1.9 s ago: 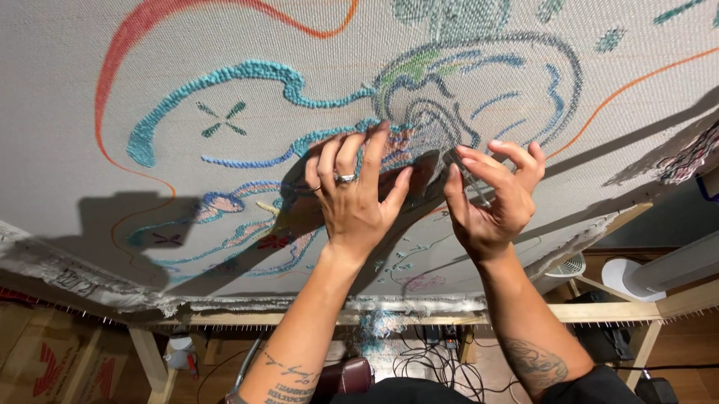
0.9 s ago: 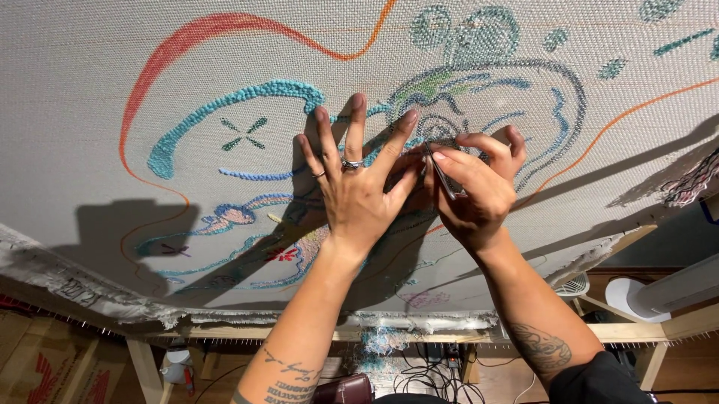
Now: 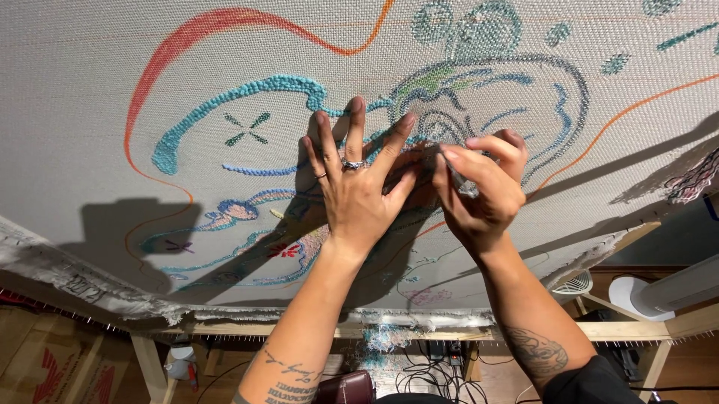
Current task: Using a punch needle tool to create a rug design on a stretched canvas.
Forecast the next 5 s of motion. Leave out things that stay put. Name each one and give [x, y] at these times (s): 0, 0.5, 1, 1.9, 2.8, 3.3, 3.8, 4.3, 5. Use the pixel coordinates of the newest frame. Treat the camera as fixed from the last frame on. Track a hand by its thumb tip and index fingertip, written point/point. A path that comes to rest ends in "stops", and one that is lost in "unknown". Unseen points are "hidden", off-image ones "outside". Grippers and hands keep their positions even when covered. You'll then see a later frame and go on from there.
metal tweezers: [458, 177] [450, 175] [483, 182] [493, 178] [443, 171] [463, 180] [440, 170] [455, 182] [456, 182]
right hand: [441, 160]/[443, 157] [429, 157]/[437, 157] [460, 165]/[467, 161] [464, 166]/[475, 158] [425, 159]/[432, 156] [438, 166]/[452, 163] [423, 157]/[426, 157] [432, 168]/[442, 168] [434, 167]/[441, 164]

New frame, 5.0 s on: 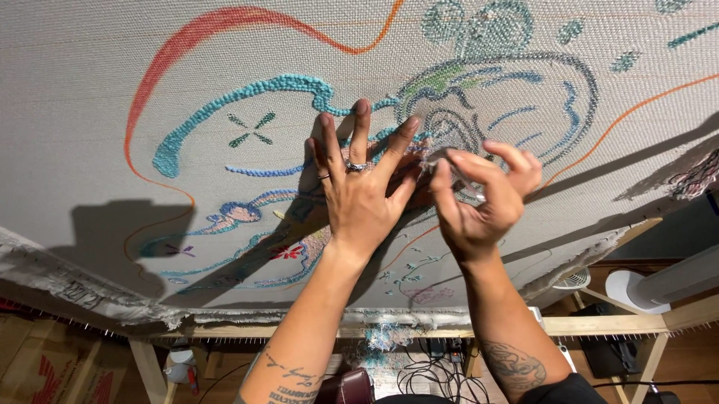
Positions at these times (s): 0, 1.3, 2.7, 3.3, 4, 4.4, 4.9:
metal tweezers: [465, 180] [474, 187] [441, 198] [422, 167] [473, 180] [491, 173] [459, 180]
left hand: [419, 166]/[417, 123] [409, 174]/[407, 129] [385, 215]/[382, 177] [382, 212]/[378, 190] [416, 159]/[411, 143] [418, 134]/[412, 133] [399, 176]/[399, 172]
right hand: [442, 164]/[450, 161] [455, 173]/[459, 169] [423, 172]/[429, 175] [407, 143]/[409, 149] [446, 174]/[454, 171] [456, 169]/[468, 164] [433, 162]/[444, 158]

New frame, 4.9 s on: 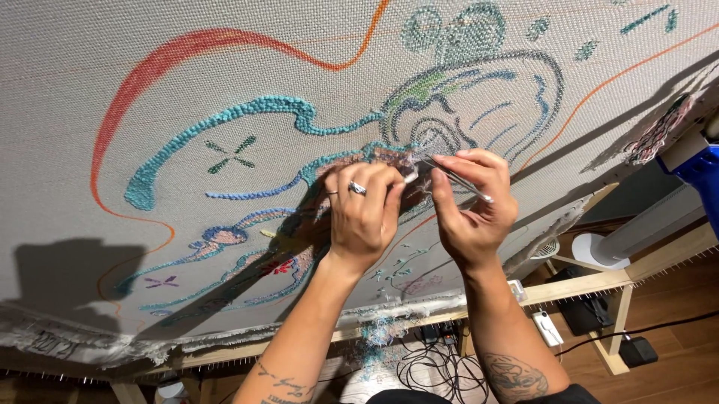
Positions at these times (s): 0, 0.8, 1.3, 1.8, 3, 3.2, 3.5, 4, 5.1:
metal tweezers: [461, 180] [462, 176] [475, 174] [456, 169] [435, 165] [440, 173] [440, 170] [439, 174] [435, 167]
left hand: [403, 183]/[401, 178] [405, 169]/[395, 154] [407, 169]/[401, 139] [408, 167]/[405, 121] stops
right hand: [434, 166]/[444, 161] [436, 159]/[443, 157] [453, 150]/[459, 153] [434, 149]/[439, 150] [418, 144]/[423, 145] [420, 150]/[423, 150] [420, 152]/[427, 151] [418, 160]/[424, 157] [413, 146]/[420, 147]

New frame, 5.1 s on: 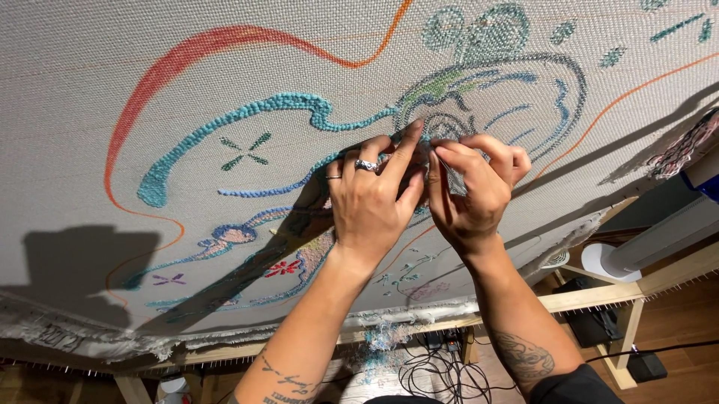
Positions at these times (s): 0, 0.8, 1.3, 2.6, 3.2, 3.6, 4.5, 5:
metal tweezers: [449, 171] [474, 183] [489, 178] [452, 185] [443, 176] [451, 191] [443, 177] [448, 184]
left hand: [419, 174]/[421, 124] [422, 154]/[428, 146] [440, 189]/[428, 171] [414, 161]/[418, 118] stops
right hand: [428, 149]/[435, 150] [446, 168]/[449, 165] [457, 176]/[457, 164] [431, 166]/[427, 165] [426, 158]/[422, 156] [430, 168]/[431, 165] [428, 157]/[424, 153] [431, 163]/[427, 159]

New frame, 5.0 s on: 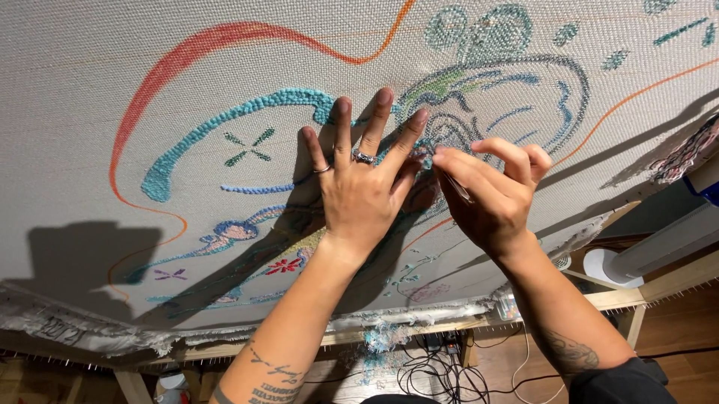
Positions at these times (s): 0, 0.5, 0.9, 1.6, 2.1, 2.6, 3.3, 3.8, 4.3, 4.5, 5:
metal tweezers: [455, 183] [458, 188] [446, 177] [450, 176] [447, 176] [450, 187] [448, 185] [477, 193] [451, 182] [474, 191] [459, 184]
left hand: [418, 160]/[425, 114] [418, 158]/[425, 114] [418, 159]/[425, 114] [417, 161]/[425, 114] [418, 162]/[424, 115] [413, 164]/[423, 118] [413, 166]/[421, 123] [413, 167]/[419, 125] [405, 177]/[420, 126] [404, 175]/[419, 126] [409, 172]/[419, 127]
right hand: [439, 162]/[435, 158] [442, 166]/[439, 162] [434, 162]/[429, 154] [434, 163]/[431, 155] [430, 159]/[429, 152] [433, 168]/[430, 163] [436, 167]/[432, 157] [460, 158]/[457, 164] [437, 163]/[434, 156] [456, 159]/[451, 161] [442, 156]/[436, 152]

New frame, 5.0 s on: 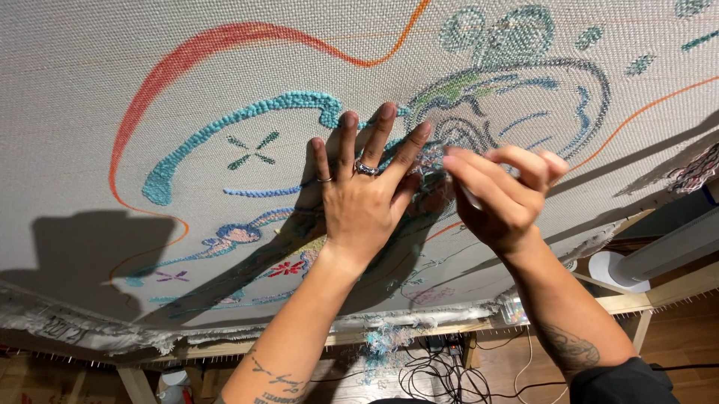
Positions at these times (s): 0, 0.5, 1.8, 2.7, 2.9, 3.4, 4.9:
metal tweezers: [466, 189] [452, 181] [451, 184] [462, 197] [469, 193] [466, 197] [489, 182]
left hand: [415, 174]/[427, 129] [407, 181]/[427, 128] [408, 182]/[426, 130] [416, 173]/[427, 130] [415, 174]/[427, 130] [418, 174]/[429, 129] [417, 194]/[406, 197]
right hand: [450, 159]/[444, 156] [438, 167]/[434, 155] [436, 166]/[433, 159] [443, 173]/[437, 172] [447, 173]/[449, 164] [443, 176]/[438, 170] [459, 172]/[469, 164]

